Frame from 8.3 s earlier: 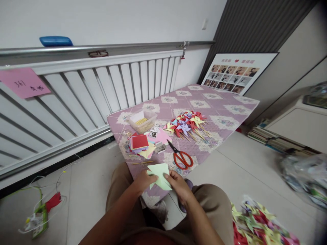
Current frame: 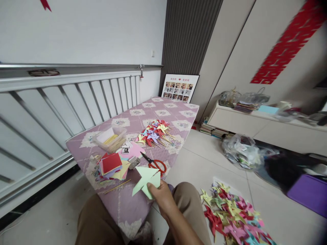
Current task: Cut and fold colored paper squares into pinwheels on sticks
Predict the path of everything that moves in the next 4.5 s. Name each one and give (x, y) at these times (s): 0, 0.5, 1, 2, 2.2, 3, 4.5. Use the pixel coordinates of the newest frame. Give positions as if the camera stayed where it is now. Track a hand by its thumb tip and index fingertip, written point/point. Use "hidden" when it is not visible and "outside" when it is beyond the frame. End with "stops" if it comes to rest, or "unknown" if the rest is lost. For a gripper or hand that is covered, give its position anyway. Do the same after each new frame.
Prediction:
light green paper pinwheel: (147, 181) (146, 181) (148, 178) (142, 184) (137, 181) (132, 184) (130, 181)
right hand: (145, 183)/(144, 181) (145, 183)/(144, 181) (148, 180)/(147, 177) (141, 185)/(140, 183) (144, 184)/(142, 181) (142, 199)/(136, 200) (143, 197)/(141, 187)

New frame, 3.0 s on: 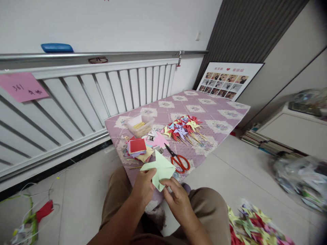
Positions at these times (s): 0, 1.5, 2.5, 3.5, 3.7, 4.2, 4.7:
light green paper pinwheel: (158, 169) (157, 167) (163, 172) stops
left hand: (158, 167)/(157, 164) (157, 167)/(155, 163) (161, 173)/(162, 172) stops
right hand: (165, 187)/(159, 185) (166, 185)/(166, 176) (168, 176)/(169, 183) (168, 176)/(169, 182) (168, 175)/(170, 182) (167, 175)/(170, 183) (166, 176)/(169, 184)

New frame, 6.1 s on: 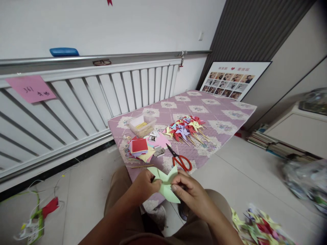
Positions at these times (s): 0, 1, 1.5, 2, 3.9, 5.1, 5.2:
light green paper pinwheel: (165, 182) (162, 179) (162, 179) (162, 180) (146, 169) stops
right hand: (172, 183)/(174, 190) (167, 179)/(169, 184) (164, 178)/(170, 155) (165, 180)/(167, 157) (152, 176)/(150, 177) (147, 170)/(153, 160) (148, 171)/(152, 160)

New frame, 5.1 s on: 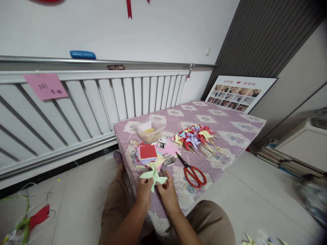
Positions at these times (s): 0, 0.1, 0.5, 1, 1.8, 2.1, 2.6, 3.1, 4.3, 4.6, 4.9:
light green paper pinwheel: (154, 177) (153, 179) (156, 182) (157, 181) (157, 181) (157, 182) (157, 181) (156, 181) (157, 186) stops
small metal pin: hidden hidden hidden hidden hidden hidden hidden (171, 169) (165, 189) (162, 189) (160, 189)
right hand: (157, 182)/(163, 170) (158, 183)/(163, 170) (172, 174)/(169, 176) (169, 160)/(170, 162) (171, 161)/(170, 163) (171, 161)/(171, 164) (169, 161)/(169, 162) (173, 167)/(174, 170) (165, 187)/(167, 192) (163, 189)/(162, 192) (161, 191)/(158, 194)

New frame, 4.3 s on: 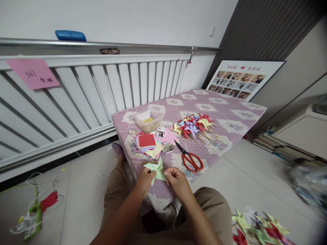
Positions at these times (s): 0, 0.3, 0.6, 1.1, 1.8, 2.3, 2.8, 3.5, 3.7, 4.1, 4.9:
small metal pin: (164, 173) (161, 172) (160, 172) stops
right hand: (164, 171)/(166, 175) (162, 173)/(161, 175) (160, 174)/(157, 177) (161, 174)/(159, 177) (160, 174)/(159, 178) (160, 174)/(160, 178) (159, 173)/(164, 170) (157, 173)/(156, 173) stops

